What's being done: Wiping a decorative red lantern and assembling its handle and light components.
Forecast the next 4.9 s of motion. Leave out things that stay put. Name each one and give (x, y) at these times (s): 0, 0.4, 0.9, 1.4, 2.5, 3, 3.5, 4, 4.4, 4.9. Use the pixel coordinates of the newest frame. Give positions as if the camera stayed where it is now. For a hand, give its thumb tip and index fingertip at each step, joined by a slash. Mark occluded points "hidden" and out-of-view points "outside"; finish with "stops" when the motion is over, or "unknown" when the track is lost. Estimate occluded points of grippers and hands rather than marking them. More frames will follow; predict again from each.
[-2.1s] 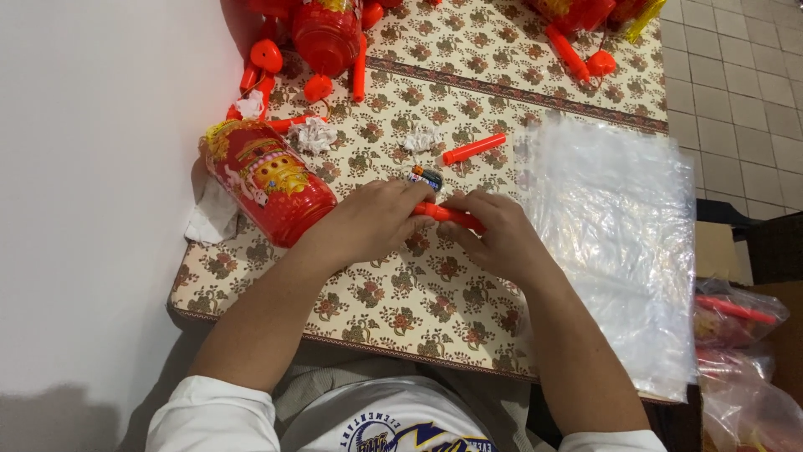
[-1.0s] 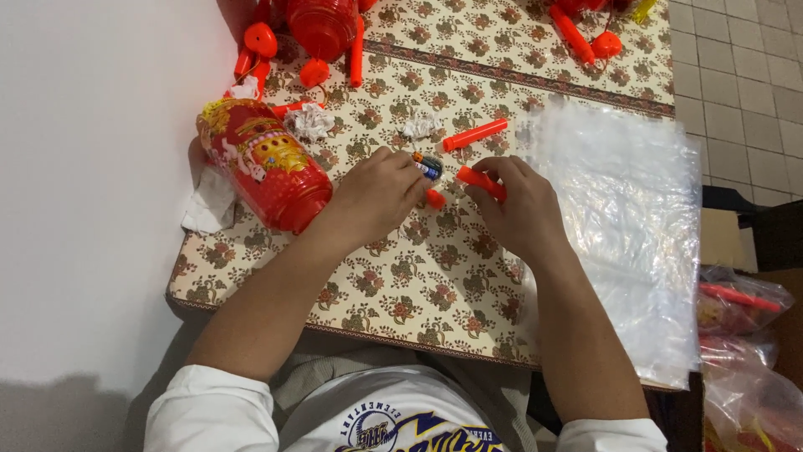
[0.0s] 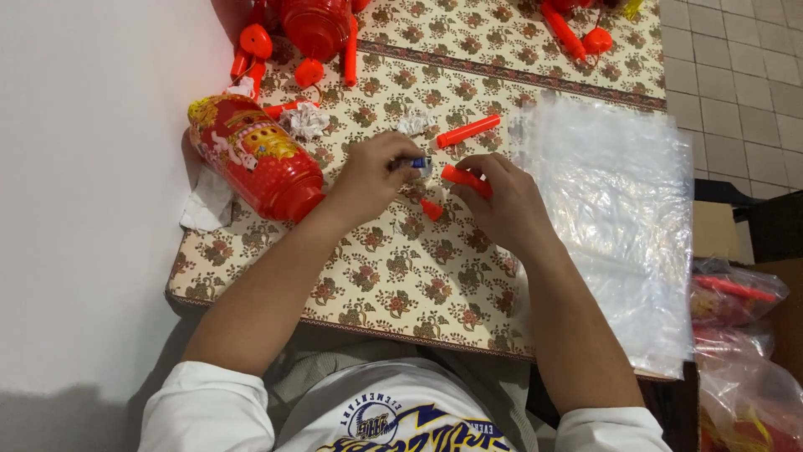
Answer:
red tube handle: (468, 181) (469, 175) (470, 181) (464, 177) (459, 187) (477, 174) (469, 182) (462, 190) stops
red conical handle cap: (432, 210) (432, 210) (432, 210) (432, 210) (432, 210) (431, 202) (416, 204) (427, 173) stops
blue battery: (415, 163) (418, 160) (429, 174) (420, 164) (423, 174) (459, 163) (449, 175) hidden hidden hidden
left hand: (415, 172)/(420, 163) (425, 170)/(434, 150) (433, 179)/(445, 162) (426, 169)/(425, 161) (435, 188)/(434, 162) (435, 218)/(440, 197) (415, 230)/(416, 209) (439, 196)/(437, 179) (436, 190)/(436, 183) (434, 187)/(438, 182)
right hand: (458, 185)/(461, 167) (456, 182)/(461, 159) (450, 185)/(455, 164) (452, 184)/(459, 164) (445, 195)/(448, 172) (469, 179)/(466, 162) (467, 190)/(461, 171) (450, 200)/(448, 176) (441, 202)/(444, 184) (439, 202)/(440, 185)

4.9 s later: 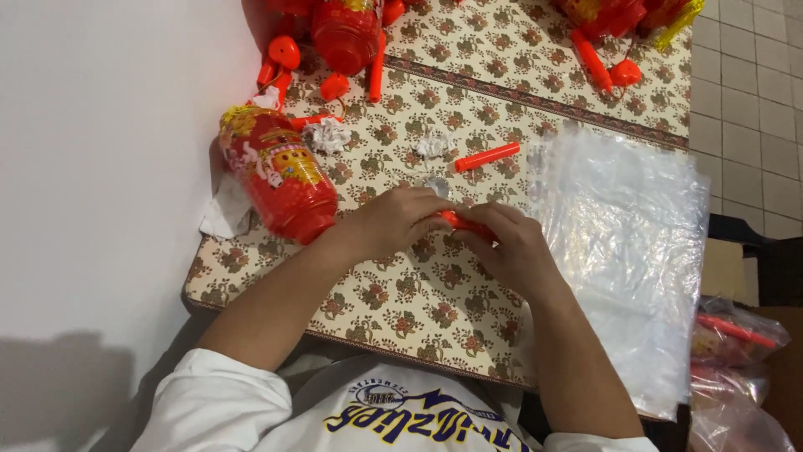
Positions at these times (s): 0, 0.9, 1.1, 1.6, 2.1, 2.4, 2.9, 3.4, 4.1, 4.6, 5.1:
right hand: (452, 230)/(455, 214) (452, 220)/(451, 219) (455, 226)/(457, 216) (451, 231)/(464, 205) (461, 225)/(465, 211) (461, 227)/(471, 208) (458, 230)/(468, 213) (459, 227)/(462, 217) (452, 230)/(462, 209) (443, 231)/(444, 213) (456, 220)/(447, 211)

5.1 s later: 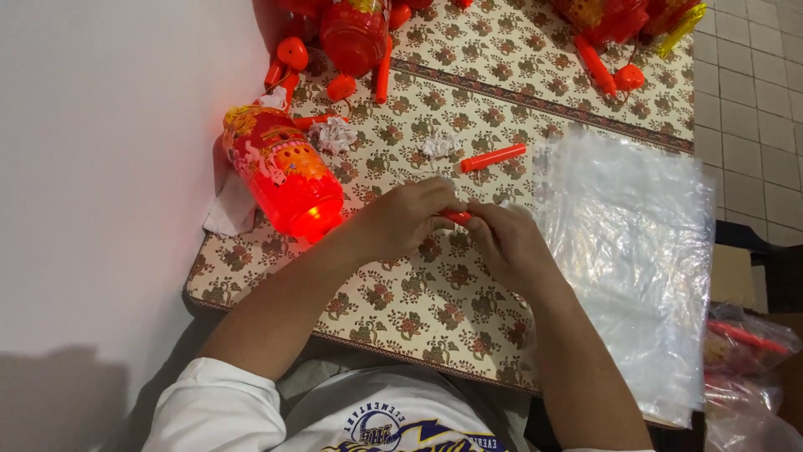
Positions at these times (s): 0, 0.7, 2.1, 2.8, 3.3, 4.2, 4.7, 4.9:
red decorative lantern: (284, 172) (284, 172) (312, 155) (408, 199) (412, 203) (415, 212) stops
red tube handle: (465, 220) (481, 230) (533, 197) (510, 203) (508, 206) (500, 210) stops
red conical handle cap: (448, 215) (447, 221) (524, 162) (506, 162) (506, 164) (491, 175) stops
red heart-shaped lantern ornament: hidden hidden (449, 153) (461, 117) (462, 121) (457, 141) stops
left hand: (454, 224)/(457, 216) (457, 234)/(463, 221) (327, 201)/(386, 136) (405, 158)/(380, 124) (402, 149)/(378, 120) (416, 138)/(401, 145) stops
right hand: (464, 217)/(454, 209) (464, 221)/(459, 216) (543, 185)/(523, 201) (536, 195)/(491, 190) (535, 194)/(492, 190) (508, 190)/(480, 207) stops

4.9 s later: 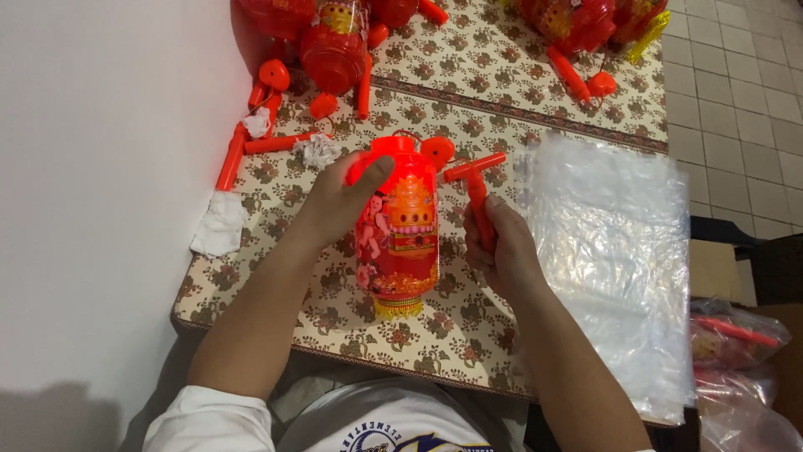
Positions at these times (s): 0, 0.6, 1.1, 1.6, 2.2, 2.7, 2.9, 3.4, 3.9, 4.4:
red decorative lantern: (397, 225) (390, 227) (329, 237) (304, 229) (303, 217) stops
red tube handle: (482, 216) (480, 218) (481, 221) (472, 241) (470, 239) (471, 238) (475, 241) (467, 237) (474, 239) (476, 237)
red conical handle cap: (474, 182) (470, 185) (459, 200) (447, 234) (429, 235) stops
red heart-shaped lantern ornament: (437, 152) (431, 152) (419, 188) (416, 190) stops
left hand: (388, 158)/(377, 161) (384, 160)/(373, 156) (361, 267)/(357, 181) (452, 273)/(458, 224) (441, 240)/(426, 225) (440, 235)/(428, 220) (439, 237)/(428, 224) (437, 236)/(427, 225) (435, 234)/(426, 226) (432, 231)/(425, 227)
right hand: (490, 197)/(465, 218) (488, 196)/(461, 219) (479, 197)/(474, 238) (467, 218)/(470, 259) (453, 253)/(449, 223) (450, 244)/(453, 223) (450, 251)/(459, 222) (471, 230)/(463, 238) (469, 234)/(461, 233) (464, 244)/(467, 224)

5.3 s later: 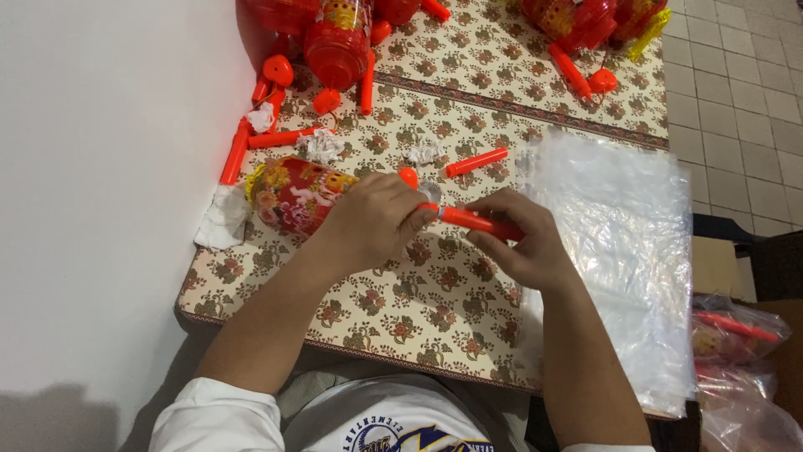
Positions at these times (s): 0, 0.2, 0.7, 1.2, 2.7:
red tube handle: (482, 223) (492, 212) (493, 209) (488, 219) (452, 243)
red conical handle cap: (430, 211) (417, 219) (399, 204) (368, 177) (368, 177)
blue battery: hidden (455, 198) (453, 196) (435, 231) (437, 245)
left hand: (434, 217)/(424, 213) (421, 231)/(413, 215) (447, 222)/(457, 190) (435, 198)/(457, 217) (452, 210)/(450, 217)
right hand: (469, 232)/(468, 208) (479, 217)/(480, 196) (482, 219)/(490, 197) (478, 233)/(494, 183) (455, 230)/(454, 216)

